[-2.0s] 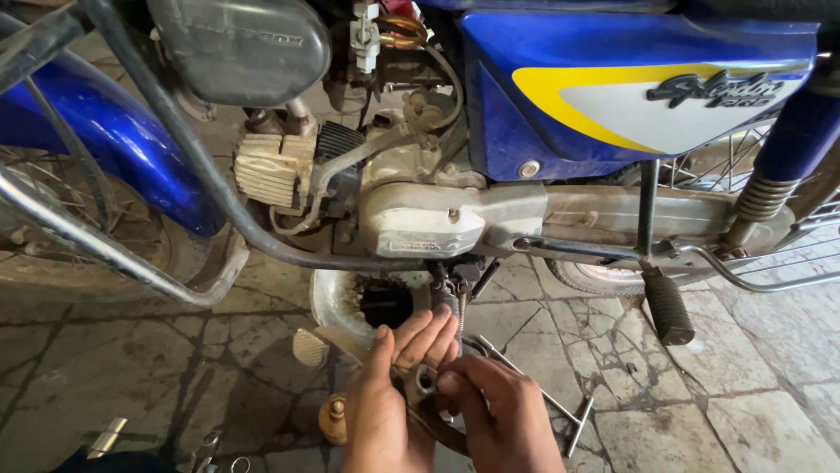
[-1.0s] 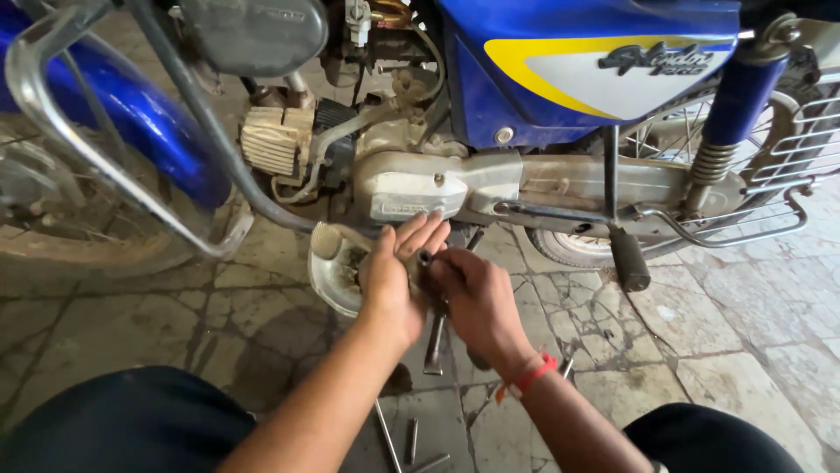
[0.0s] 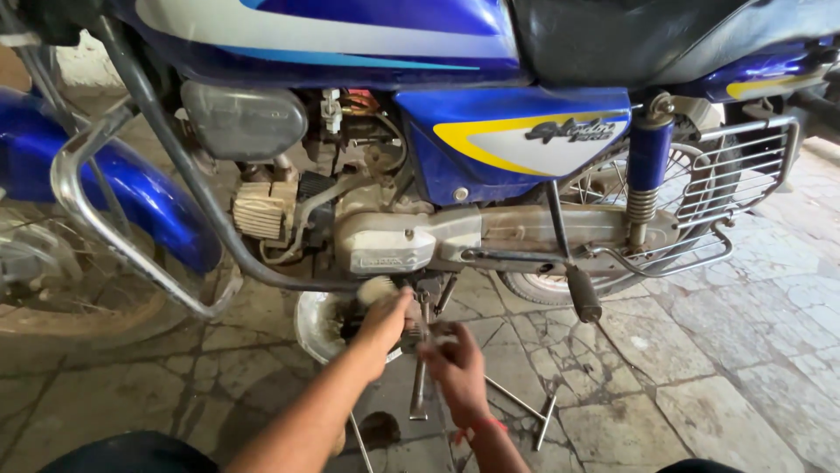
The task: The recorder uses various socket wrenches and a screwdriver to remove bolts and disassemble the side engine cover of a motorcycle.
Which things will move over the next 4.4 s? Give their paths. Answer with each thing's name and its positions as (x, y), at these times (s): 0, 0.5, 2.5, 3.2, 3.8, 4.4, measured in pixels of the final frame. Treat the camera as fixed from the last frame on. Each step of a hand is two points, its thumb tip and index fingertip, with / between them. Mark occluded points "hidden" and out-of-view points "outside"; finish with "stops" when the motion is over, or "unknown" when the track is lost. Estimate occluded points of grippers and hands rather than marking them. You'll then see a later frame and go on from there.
metal gear shift lever: (423, 334) (484, 443) (461, 408) stops
T-handle socket wrench: (360, 444) (360, 444) (360, 444) (462, 339) (435, 331) (437, 332)
left hand: (397, 294)/(412, 309) (398, 329)/(378, 327) (363, 239)/(343, 254) (429, 287)/(427, 301) (429, 299)/(426, 305) (436, 311)/(437, 306)
right hand: (421, 354)/(432, 335) (490, 461)/(507, 459) unknown

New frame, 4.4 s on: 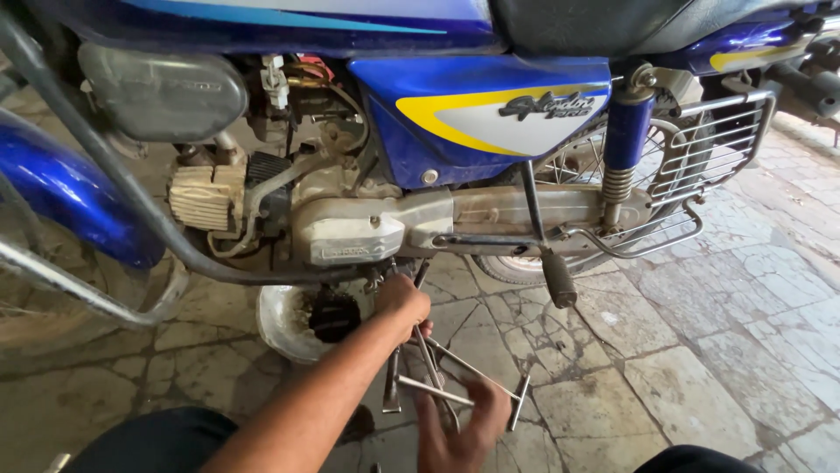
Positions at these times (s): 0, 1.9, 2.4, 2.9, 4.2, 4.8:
T-handle socket wrench: (425, 355) (416, 350) (420, 350) (420, 359) (402, 362) (398, 359)
left hand: (418, 301)/(419, 295) (412, 290)/(414, 287) (414, 290)/(414, 287) (414, 283)/(418, 285) (397, 295)/(387, 287) (324, 306)/(318, 323)
right hand: (433, 381)/(472, 372) (420, 416)/(419, 408) (439, 413)/(438, 400) (428, 400)/(417, 410) (392, 356)/(389, 367) (386, 364)/(392, 377)

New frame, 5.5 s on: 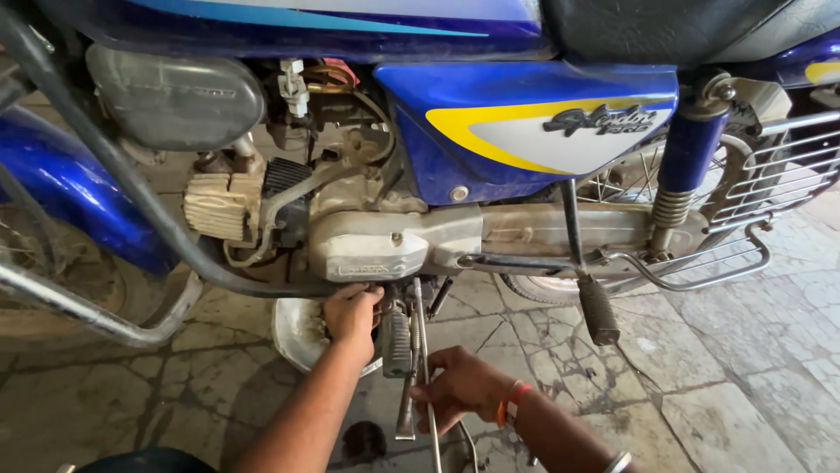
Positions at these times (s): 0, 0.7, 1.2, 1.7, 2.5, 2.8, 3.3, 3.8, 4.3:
T-handle socket wrench: (427, 377) (416, 407) (362, 383) (353, 378) (345, 358) (344, 355) (342, 364) (340, 368) (337, 370)
left hand: (380, 290)/(374, 285) (333, 286)/(337, 280) (341, 289)/(343, 282) (347, 290)/(345, 289) (339, 288)/(343, 289) (352, 302)/(345, 302) (343, 293)/(352, 300) (342, 311)/(345, 312) (345, 314)/(339, 304)
right hand: (414, 392)/(417, 392) (413, 419)/(411, 436) (344, 373)/(352, 386) (336, 371)/(342, 383) (337, 401)/(332, 400) (334, 402)/(348, 397) (334, 396)/(323, 398) (327, 381)/(326, 394) (318, 383)/(327, 394)

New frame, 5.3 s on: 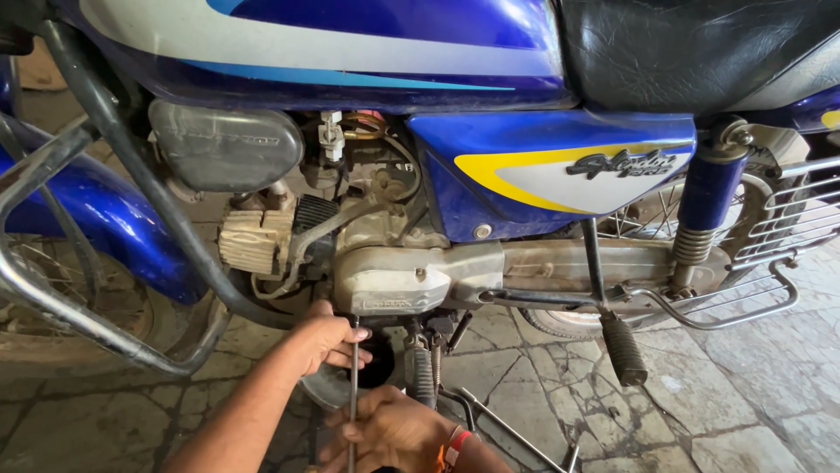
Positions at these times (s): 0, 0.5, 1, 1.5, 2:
T-handle socket wrench: (353, 401) (363, 406) (435, 372) (436, 359) (438, 362)
left hand: (366, 331)/(355, 320) (365, 351)/(363, 351) (438, 317)/(436, 330) (442, 306)/(435, 317) (438, 312)/(435, 324)
right hand: (343, 425)/(335, 424) (358, 443)/(355, 451) (430, 434)/(423, 426) (435, 411)/(423, 405) (436, 406)/(421, 406)

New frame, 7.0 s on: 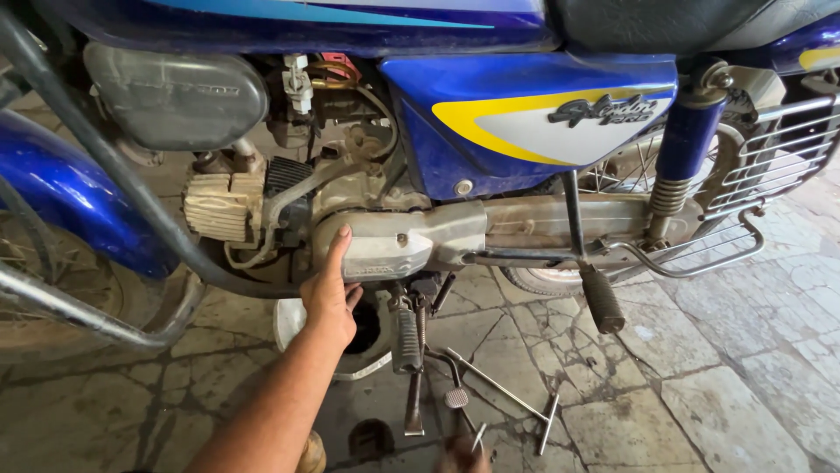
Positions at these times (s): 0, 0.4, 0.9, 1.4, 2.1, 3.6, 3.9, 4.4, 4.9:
silver engine side cover: (399, 243) (407, 252) (442, 258) (475, 260) (480, 257) (476, 269) stops
left hand: (344, 237)/(346, 259) (351, 250)/(357, 275) (343, 305)/(365, 303) (388, 347)/(391, 346) (451, 269)/(460, 251) (376, 326)/(403, 318) (449, 368)/(477, 380) (476, 326)/(496, 332) (493, 315)/(505, 327)

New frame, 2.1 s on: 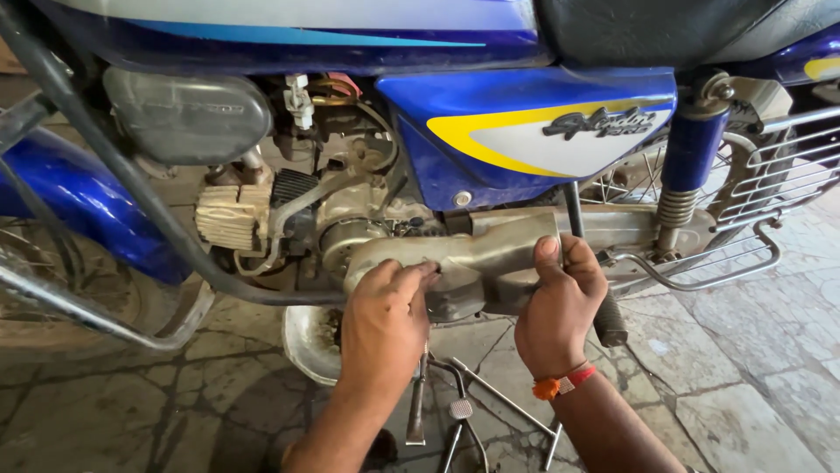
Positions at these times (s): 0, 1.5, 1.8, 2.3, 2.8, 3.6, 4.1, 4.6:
silver engine side cover: (454, 271) (451, 282) (446, 285) (448, 286) (448, 282) (447, 315) (450, 315) (521, 357)
left hand: (420, 281)/(429, 264) (343, 333)/(368, 327) (426, 379)/(454, 392) (456, 339)/(475, 345) (473, 328)/(483, 341) (404, 301)/(375, 310) (399, 309)/(400, 328) (392, 291)/(395, 310)
right hand: (549, 239)/(541, 246) (560, 245)/(550, 250) (555, 246)/(544, 253) (555, 247)/(546, 255) (556, 243)/(546, 251) (546, 266)/(541, 257) (556, 273)/(551, 261) (645, 450)/(649, 416)

